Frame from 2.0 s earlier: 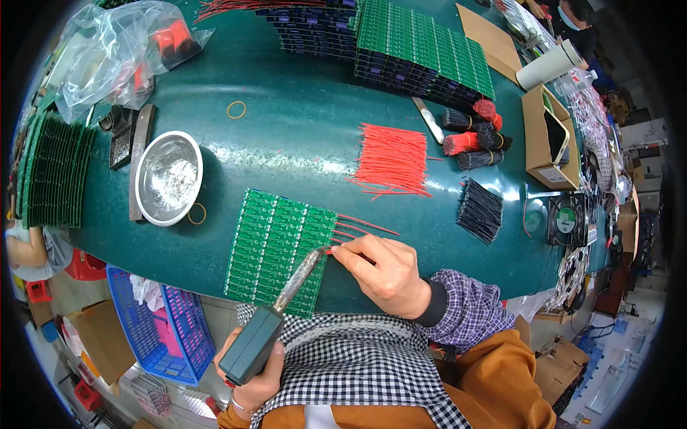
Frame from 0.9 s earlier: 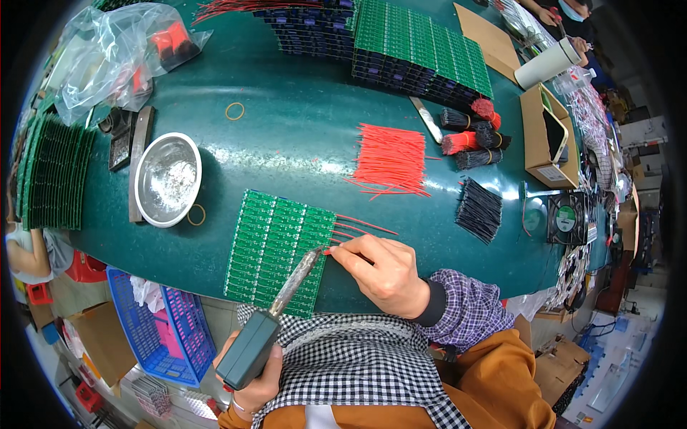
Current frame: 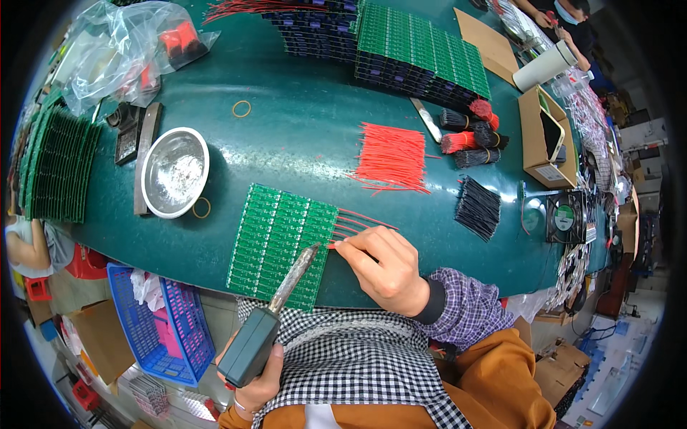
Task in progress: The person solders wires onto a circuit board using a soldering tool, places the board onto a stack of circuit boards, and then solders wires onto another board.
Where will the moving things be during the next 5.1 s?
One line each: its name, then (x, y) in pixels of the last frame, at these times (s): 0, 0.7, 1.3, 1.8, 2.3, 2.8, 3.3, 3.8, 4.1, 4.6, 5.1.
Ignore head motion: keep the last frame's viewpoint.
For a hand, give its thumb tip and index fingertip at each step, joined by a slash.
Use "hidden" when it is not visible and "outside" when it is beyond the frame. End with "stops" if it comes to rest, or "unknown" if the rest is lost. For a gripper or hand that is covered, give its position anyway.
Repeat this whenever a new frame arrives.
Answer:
dark green soldering gun: (261, 327) (261, 325) (262, 323) (269, 321) (148, 382) (218, 318) (262, 318) (257, 322) (256, 323) (253, 326) (260, 327)
left hand: (276, 347)/(266, 341) (276, 344)/(267, 339) (276, 344)/(266, 334) (281, 340)/(270, 330) (174, 364)/(150, 350) (242, 341)/(219, 321) (271, 344)/(260, 330) stops

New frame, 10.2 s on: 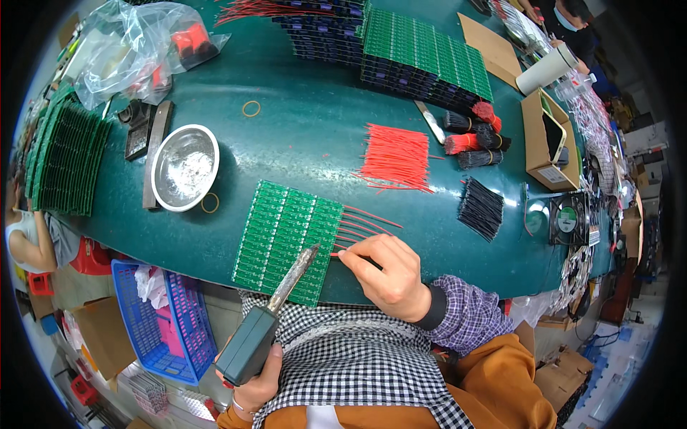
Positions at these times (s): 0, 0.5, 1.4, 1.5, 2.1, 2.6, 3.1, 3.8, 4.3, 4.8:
left hand: (274, 350)/(261, 335) (280, 346)/(267, 333) (274, 353)/(264, 341) (274, 351)/(262, 337) (277, 352)/(265, 339) (280, 350)/(270, 340) (271, 354)/(261, 344) stops
right hand: (350, 260)/(347, 255) (350, 265)/(343, 255) (348, 264)/(342, 256) (348, 264)/(343, 255) (346, 267)/(342, 262) (349, 269)/(341, 261) (347, 266)/(341, 261) (344, 276)/(340, 268) (342, 273)/(338, 267) (347, 278)/(339, 265)

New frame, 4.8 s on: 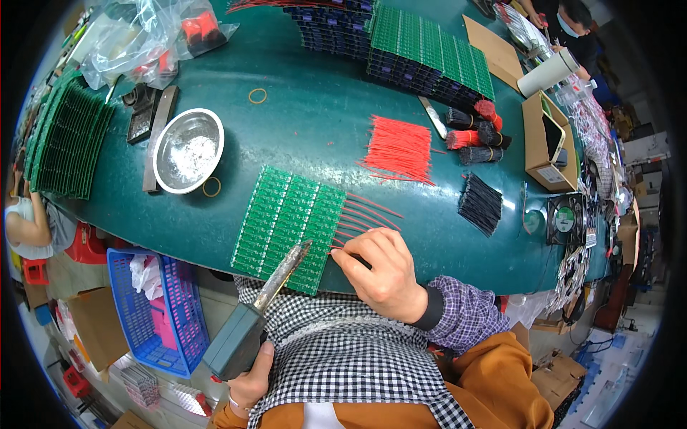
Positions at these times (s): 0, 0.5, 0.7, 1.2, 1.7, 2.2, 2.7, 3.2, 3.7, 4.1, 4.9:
dark green soldering gun: (246, 322) (223, 318) (223, 313) (226, 308) (225, 306) (226, 304) (231, 305) (235, 309) (238, 308) (241, 308) (239, 315)
green circuit board panel: (289, 228) (285, 222) (283, 214) stops
small bunch of red wires: (336, 250) (358, 234) stops
small bunch of red wires: hidden hidden hidden (385, 163) (392, 164) (403, 163) (384, 160) (379, 162) (386, 165) (390, 167) (330, 247)
left hand: (267, 346)/(260, 338) (247, 336)/(219, 314) (246, 333)/(221, 310) (249, 330)/(227, 308) (247, 328)/(225, 307) (248, 327)/(226, 307) (249, 330)/(230, 310) (254, 332)/(234, 314) (259, 334)/(243, 317) (263, 334)/(250, 318) (261, 345)/(239, 320)
right hand: (348, 268)/(340, 254) (308, 291)/(301, 263) (314, 279)/(307, 250) (394, 180)/(390, 163) (408, 174)/(401, 159) (419, 177)/(417, 172) (397, 182)/(400, 182) (395, 192)/(401, 192) (406, 197)/(410, 196) (407, 202)/(412, 200) (347, 252)/(333, 241)

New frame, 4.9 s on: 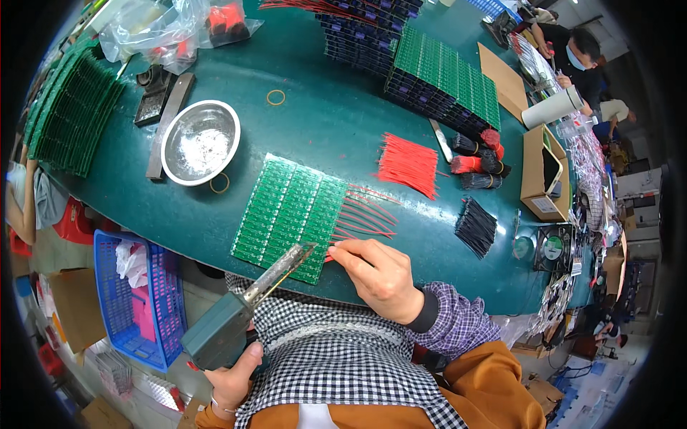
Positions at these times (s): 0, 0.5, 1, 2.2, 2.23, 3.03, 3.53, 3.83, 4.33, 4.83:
dark green soldering gun: (233, 314) (256, 323) (259, 321) (249, 328) (249, 328) (249, 328) stops
small bunch of red wires: (332, 255) (329, 258) (328, 257) (328, 263) (328, 263) (328, 263) (327, 263) (326, 269) stops
left hand: (253, 347)/(232, 319) (268, 351)/(256, 336) (268, 349)/(258, 336) (261, 354)/(249, 340) (261, 354)/(249, 340) (261, 352)/(250, 340) (257, 355)/(245, 340) (257, 357)/(244, 342) (262, 358)/(252, 344) (260, 359)/(249, 346)
right hand: (346, 262)/(336, 249) (345, 271)/(338, 253) (345, 271)/(339, 253) (341, 275)/(337, 259) (341, 276)/(338, 259) (341, 275)/(336, 259) (338, 275)/(336, 259) (338, 281)/(334, 265) stops

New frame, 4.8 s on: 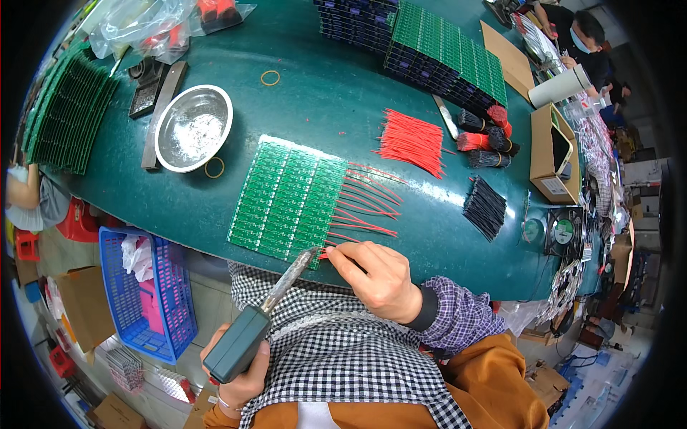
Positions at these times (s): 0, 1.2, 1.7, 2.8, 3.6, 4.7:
dark green soldering gun: (250, 323) (252, 328) (249, 331) (248, 332) (252, 331) (231, 328)
small bunch of red wires: (326, 254) (325, 260) (324, 260) (321, 267) (319, 266) (369, 232)
left hand: (262, 349)/(251, 335) (262, 353)/(251, 339) (260, 353)/(250, 342) (260, 357)/(247, 342) (260, 355)/(251, 343) (252, 352)/(239, 343)
right hand: (341, 267)/(333, 251) (340, 273)/(333, 257) (340, 272)/(333, 257) (335, 278)/(327, 266) (333, 277)/(328, 266) (381, 242)/(378, 234)

